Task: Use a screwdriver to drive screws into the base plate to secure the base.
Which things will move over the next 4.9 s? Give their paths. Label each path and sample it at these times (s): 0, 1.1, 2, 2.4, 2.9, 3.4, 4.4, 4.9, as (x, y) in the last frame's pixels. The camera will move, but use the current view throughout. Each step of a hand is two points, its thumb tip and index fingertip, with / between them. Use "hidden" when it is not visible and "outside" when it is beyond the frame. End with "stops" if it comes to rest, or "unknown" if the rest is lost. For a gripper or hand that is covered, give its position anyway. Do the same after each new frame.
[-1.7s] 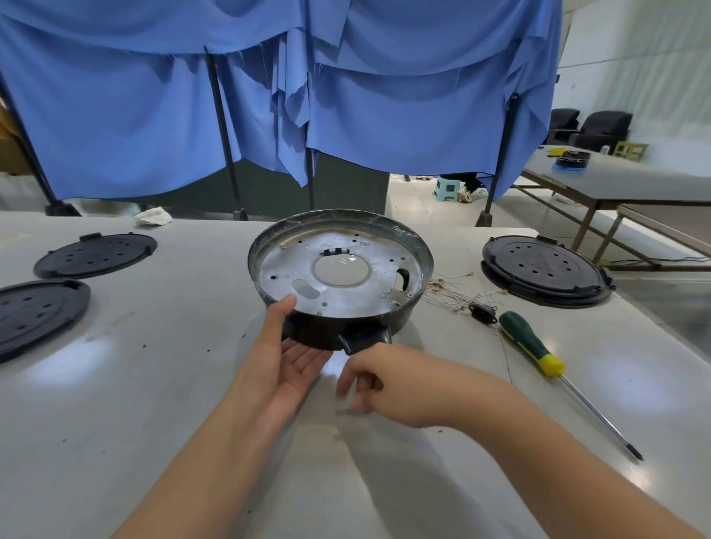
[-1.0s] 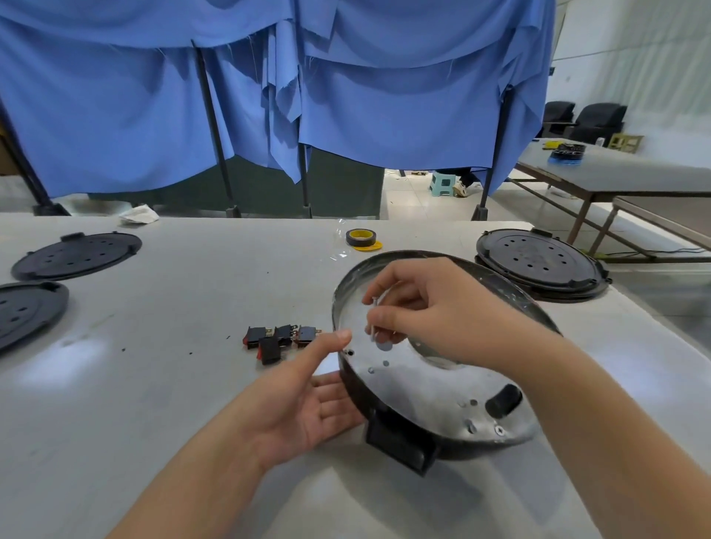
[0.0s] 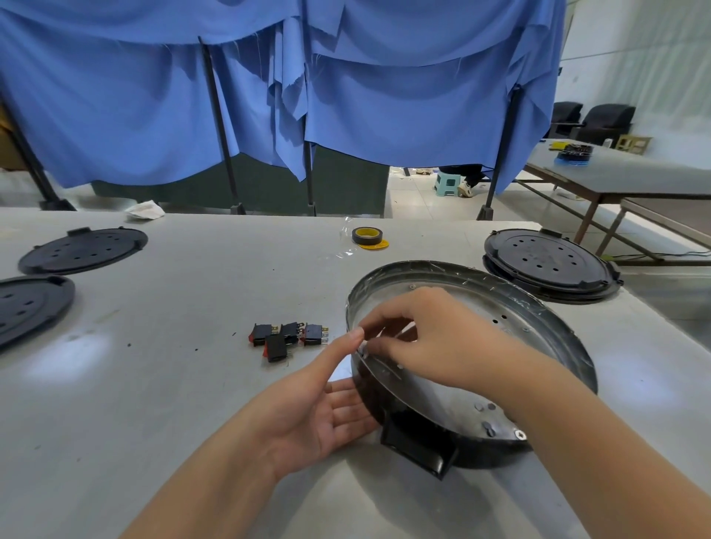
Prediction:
round black base with metal plate: (471, 365) (468, 363) (468, 363) (467, 364) (466, 364) (467, 363) (461, 361) (437, 354)
small silver screw: (362, 347) hidden hidden hidden hidden hidden (361, 351) (341, 339)
left hand: (371, 340)/(389, 386) (370, 339)/(389, 386) (370, 339)/(390, 386) (369, 339)/(389, 386) (369, 338)/(390, 386) (368, 338)/(389, 385) (367, 339)/(384, 384) (343, 322)/(360, 371)
right hand: (364, 342)/(346, 338) (364, 339)/(355, 348) (365, 343)/(372, 352) (360, 344)/(364, 346) (365, 340)/(359, 347) (357, 339)/(365, 346) (410, 295)/(423, 308) (544, 334)/(551, 342)

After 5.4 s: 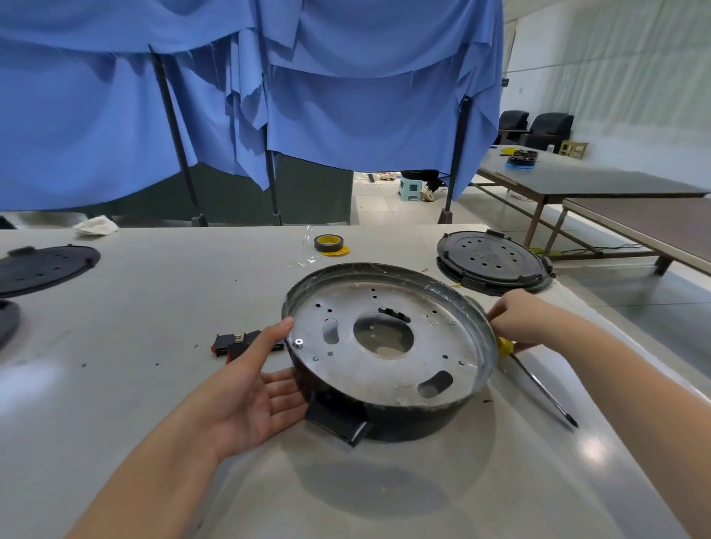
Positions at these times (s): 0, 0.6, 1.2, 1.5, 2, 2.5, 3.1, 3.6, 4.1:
round black base with metal plate: (389, 350) (415, 360) stops
green and yellow screwdriver: (509, 351) (396, 242) (375, 255) (370, 259) (358, 256) (337, 253) (323, 254) (318, 254) (338, 255)
small silver screw: (298, 342) (331, 361) (331, 362) (330, 363) (327, 361) stops
left hand: (299, 329)/(320, 375) (333, 353)/(348, 402) (332, 352)/(349, 402) (331, 352)/(349, 400) (331, 352)/(351, 402) (336, 353)/(355, 405) (333, 351)/(349, 400) stops
right hand: (481, 329)/(484, 331) (407, 212)/(397, 206) (386, 226)/(374, 214) (381, 229)/(368, 218) (347, 240)/(371, 214) (269, 242)/(355, 240) (318, 247)/(305, 228) (280, 252)/(313, 221) (314, 258)/(316, 240)

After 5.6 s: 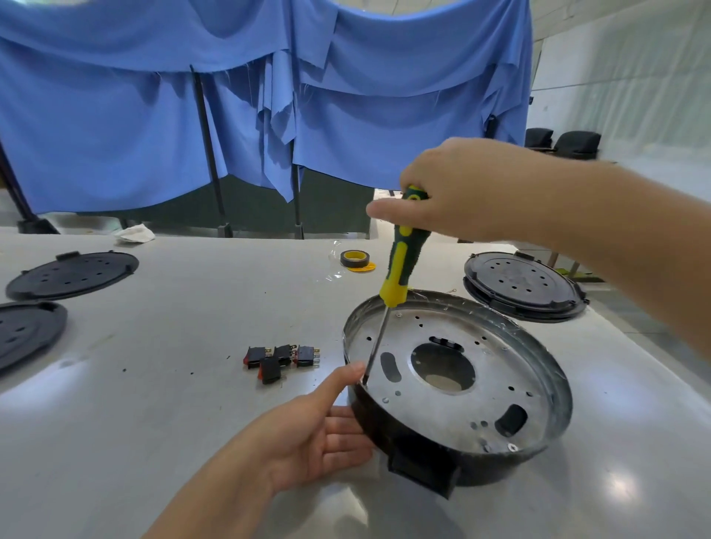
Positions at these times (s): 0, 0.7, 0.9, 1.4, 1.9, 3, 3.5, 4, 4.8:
round black base with metal plate: (455, 385) (455, 386) (455, 387) (456, 385) (456, 386) (458, 408) stops
green and yellow screwdriver: (397, 283) (367, 281) (371, 282) (368, 281) (370, 282) (403, 320) (396, 320) (394, 316) (401, 320)
small silver screw: (364, 386) (364, 384) (365, 384) (364, 384) (365, 384) (392, 428) (395, 431) (391, 427) (392, 426)
left hand: (371, 375)/(378, 423) (371, 374)/(378, 422) (370, 373)/(378, 421) (369, 373)/(377, 421) (371, 375)/(380, 424) (374, 358)/(349, 392) (418, 352)/(398, 332) (422, 343)/(404, 316) (432, 349)/(421, 312)
right hand: (372, 200)/(437, 210) (328, 200)/(333, 202) (348, 178)/(350, 205) (361, 196)/(334, 173) (358, 190)/(351, 186) (375, 258)/(408, 225) (365, 257)/(390, 216) (372, 261)/(391, 220) (364, 288)/(408, 236)

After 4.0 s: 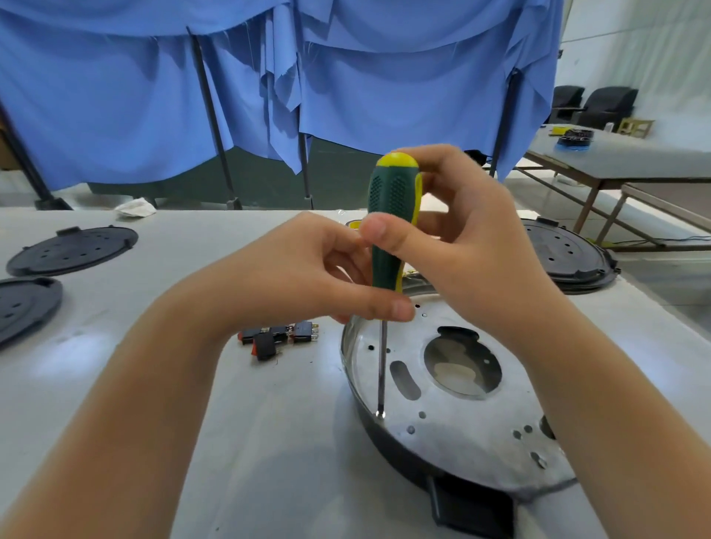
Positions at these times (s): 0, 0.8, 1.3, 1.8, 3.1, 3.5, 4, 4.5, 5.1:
green and yellow screwdriver: (387, 287) (395, 290) (383, 288) (388, 288) (400, 289) (392, 288) (401, 289) (391, 289) (381, 288)
left hand: (419, 318)/(401, 287) (431, 325)/(422, 281) (382, 309)/(415, 278) (382, 305)/(401, 282) (405, 321)/(400, 293) (404, 326)/(415, 292) (413, 317)/(418, 289) (400, 317)/(428, 290) (390, 301)/(408, 284)
right hand: (357, 219)/(382, 167) (346, 252)/(402, 187) (383, 235)/(361, 188) (417, 210)/(389, 157) (393, 208)/(377, 178) (377, 231)/(405, 200) (394, 200)/(392, 161) (387, 226)/(391, 189) (405, 197)/(365, 176)

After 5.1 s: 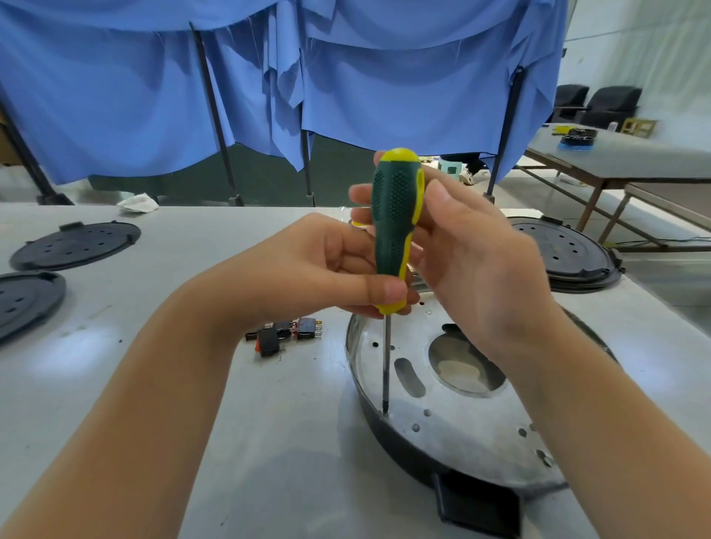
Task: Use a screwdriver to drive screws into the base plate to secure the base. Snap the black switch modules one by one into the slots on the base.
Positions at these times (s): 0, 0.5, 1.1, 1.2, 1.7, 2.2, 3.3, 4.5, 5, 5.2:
round black base with metal plate: (472, 388) (472, 388) (492, 386) (488, 391) (486, 392) (493, 327) (436, 368) (440, 393) (450, 409) (446, 390)
green and yellow screwdriver: (390, 283) (395, 286) (683, 258) (693, 292) (601, 332) hidden hidden hidden hidden hidden
left hand: (398, 297)/(416, 280) (402, 311)/(438, 287) (571, 521)/(540, 390) outside/(537, 412) (507, 499)/(489, 457) (472, 378)/(414, 324) (313, 292)/(335, 344) (338, 347)/(321, 294) (358, 329)/(346, 281) (373, 325)/(338, 273)
right hand: (416, 192)/(375, 170) (382, 222)/(402, 189) (582, 165)/(606, 133) (574, 218)/(597, 191) (574, 339)/(576, 321) (558, 306)/(562, 274) (515, 306)/(516, 336) (519, 305)/(515, 334) (478, 321)/(455, 300) (504, 320)/(480, 292)

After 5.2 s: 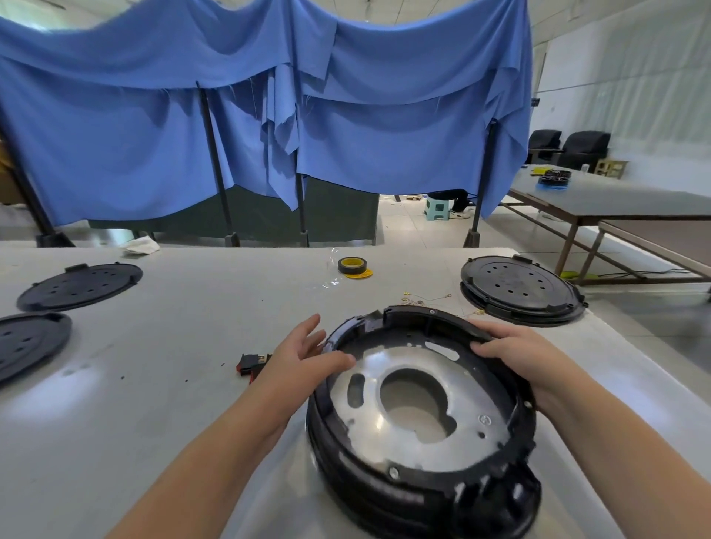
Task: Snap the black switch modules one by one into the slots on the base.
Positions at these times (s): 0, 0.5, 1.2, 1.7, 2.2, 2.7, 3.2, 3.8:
round black base with metal plate: (421, 418) (414, 380) (401, 373) (401, 373) (401, 373) (401, 373) (402, 375) (407, 378)
black switch module with red rocker: (299, 363) (299, 363) (299, 363) (298, 354) (325, 362) (348, 400) (351, 397) (363, 401)
left hand: (355, 359)/(325, 312) (344, 350)/(362, 326) (284, 354)/(283, 339) (300, 363)/(295, 346) (336, 379)/(312, 370) (372, 414)/(327, 408) (377, 417)/(336, 411) (383, 434)/(350, 422)
right hand: (473, 352)/(451, 328) (483, 354)/(482, 321) (436, 354)/(419, 367) (437, 355)/(423, 372) (436, 358)/(422, 374) (432, 360)/(422, 380) (375, 398)/(368, 388) (366, 405)/(375, 389)

